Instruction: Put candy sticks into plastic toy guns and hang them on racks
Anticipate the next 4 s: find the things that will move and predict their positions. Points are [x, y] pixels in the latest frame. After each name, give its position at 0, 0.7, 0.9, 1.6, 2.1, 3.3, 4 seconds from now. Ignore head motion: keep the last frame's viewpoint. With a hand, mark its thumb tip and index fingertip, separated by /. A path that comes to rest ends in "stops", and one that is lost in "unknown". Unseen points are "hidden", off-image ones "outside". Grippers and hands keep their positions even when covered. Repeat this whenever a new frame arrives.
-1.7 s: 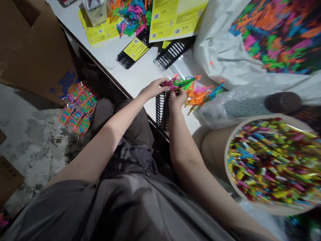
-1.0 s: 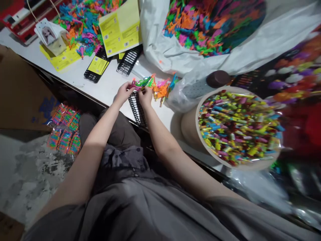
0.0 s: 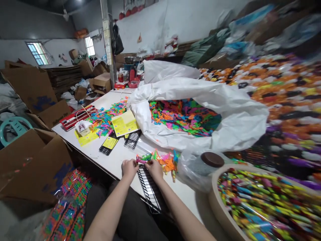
black plastic rack: [149, 187] [146, 181] stops
magenta and green toy gun: [143, 159] [140, 155] [142, 154] [141, 150] stops
orange toy gun: [168, 165] [167, 173] [168, 175] [154, 164] [149, 160] [135, 154] [136, 155]
pink and orange toy gun: [167, 158] [167, 158] [167, 158] [167, 158] [167, 158] hidden [149, 155]
left hand: [138, 165]/[137, 164] [134, 164]/[134, 166] [136, 166]/[137, 164] [146, 175]/[145, 172] [143, 171]/[141, 168] [135, 161]/[134, 160] [135, 160]/[134, 158]
right hand: [146, 163]/[148, 164] [167, 185]/[171, 178] [172, 188]/[172, 184] [147, 172]/[151, 167] [154, 177]/[153, 168] unknown

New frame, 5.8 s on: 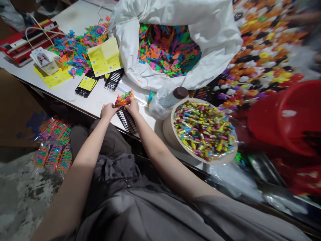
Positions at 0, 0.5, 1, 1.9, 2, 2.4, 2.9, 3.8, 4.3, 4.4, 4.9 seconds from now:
black plastic rack: [126, 119] [127, 120] [127, 120] [128, 122] [128, 123] [119, 115] stops
orange toy gun: [122, 102] [122, 101] [122, 103] [122, 104] [122, 104] [111, 97] [112, 93] [112, 93] hidden hidden hidden
green and orange toy gun: hidden hidden hidden hidden hidden [129, 97] [125, 95] [96, 92] [107, 93] [108, 94] [106, 97]
blue and green toy gun: [150, 97] [150, 97] [150, 97] [150, 97] [150, 97] [150, 97] [150, 97] [151, 97] [142, 100] [144, 99] [130, 91]
left hand: [120, 108]/[115, 109] [118, 106]/[115, 108] [119, 108]/[117, 108] [120, 110]/[116, 111] [119, 109]/[116, 111] [109, 103]/[106, 105] [121, 107]/[120, 106] [101, 100]/[100, 100] [108, 101]/[106, 101] stops
right hand: [124, 105]/[126, 103] [123, 105]/[125, 101] [125, 105]/[127, 103] [123, 108]/[126, 105] [123, 108]/[126, 105] [133, 104]/[135, 99] [125, 106]/[124, 105] [143, 109]/[146, 107] [139, 110]/[141, 107] [138, 110]/[143, 107] [127, 100]/[130, 100]

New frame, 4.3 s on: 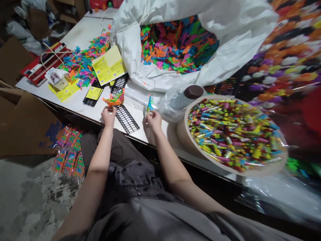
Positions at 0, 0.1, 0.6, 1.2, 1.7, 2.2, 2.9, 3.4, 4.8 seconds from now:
green and orange toy gun: [112, 101] [114, 101] [113, 104] [115, 103] [116, 103] [118, 102] [117, 99] [118, 99] [120, 101]
blue and green toy gun: [150, 104] [152, 103] [136, 96] [131, 98] [129, 100] [124, 100] [122, 96] stops
right hand: [147, 115]/[151, 111] [147, 115]/[152, 110] [134, 106]/[137, 105] [126, 104]/[128, 104] [125, 106]/[127, 105] [123, 106]/[125, 104] [124, 102]/[126, 100] [125, 104]/[127, 101] [234, 110]/[235, 107]

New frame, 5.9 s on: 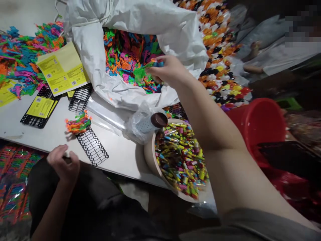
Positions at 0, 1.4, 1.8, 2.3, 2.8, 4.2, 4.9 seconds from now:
bright green toy gun: [140, 73] outside outside [78, 175] [80, 152] [56, 210] [55, 211]
pink and blue toy gun: hidden hidden hidden hidden hidden [115, 158] [76, 216]
orange and blue toy gun: hidden hidden hidden hidden hidden [107, 164] [105, 171]
blue and orange candy stick: [159, 64] outside outside [96, 174] [92, 158] [72, 230] hidden
left hand: [73, 152]/[69, 144] outside outside/[82, 231] [84, 173]/[84, 171] [82, 156]/[83, 151] [74, 214]/[72, 203] [77, 215]/[75, 207]
right hand: [146, 72]/[148, 74] outside outside [155, 81]/[161, 77] [147, 90]/[154, 83] [113, 163]/[118, 165] [93, 214]/[86, 200]

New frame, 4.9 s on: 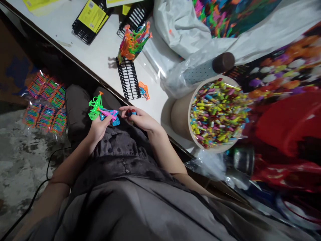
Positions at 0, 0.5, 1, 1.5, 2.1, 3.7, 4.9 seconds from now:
bright green toy gun: [96, 107] [93, 107] [94, 110] [95, 112] [98, 108] [94, 111] [94, 114]
orange and blue toy gun: [144, 90] [144, 90] [144, 90] [144, 90] [144, 90] [111, 113] [109, 113]
blue and yellow candy stick: [132, 113] [127, 113] [124, 116] [123, 119] [123, 127] [120, 128] hidden
left hand: [113, 114]/[109, 113] [113, 116]/[106, 112] [113, 118]/[106, 115] [113, 119]/[108, 117] [115, 117]/[111, 115] [113, 120]/[109, 113] [113, 120]/[107, 114]
right hand: [126, 117]/[119, 110] [121, 116]/[124, 111] [119, 119]/[120, 115] [120, 122]/[121, 119] [122, 121]/[119, 118] [123, 115]/[124, 114] [117, 118]/[118, 116]

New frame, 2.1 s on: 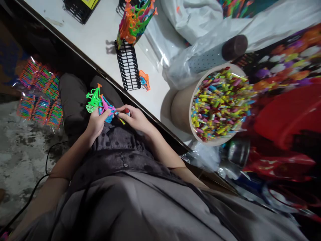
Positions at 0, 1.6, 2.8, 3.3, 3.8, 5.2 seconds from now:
bright green toy gun: [93, 99] [89, 103] [90, 106] [77, 104] [83, 101] hidden
pink and blue toy gun: [107, 108] [104, 112] [105, 112] [94, 107] [102, 105] [104, 111]
orange and blue toy gun: [144, 80] [108, 104] [106, 105] [144, 81] stops
blue and yellow candy stick: [120, 119] [117, 121] hidden [109, 107] [118, 104] hidden
blue and yellow candy stick: hidden [121, 106] [117, 109] [152, 88] stops
left hand: [112, 109]/[108, 107] [109, 112]/[106, 104] [109, 112]/[104, 105] [95, 107]/[94, 98] [111, 112]/[107, 101] unknown
right hand: [119, 113]/[117, 110] [120, 107]/[121, 106] [115, 110]/[115, 108] [146, 86]/[148, 82] [117, 108]/[117, 104] [116, 116]/[111, 106]

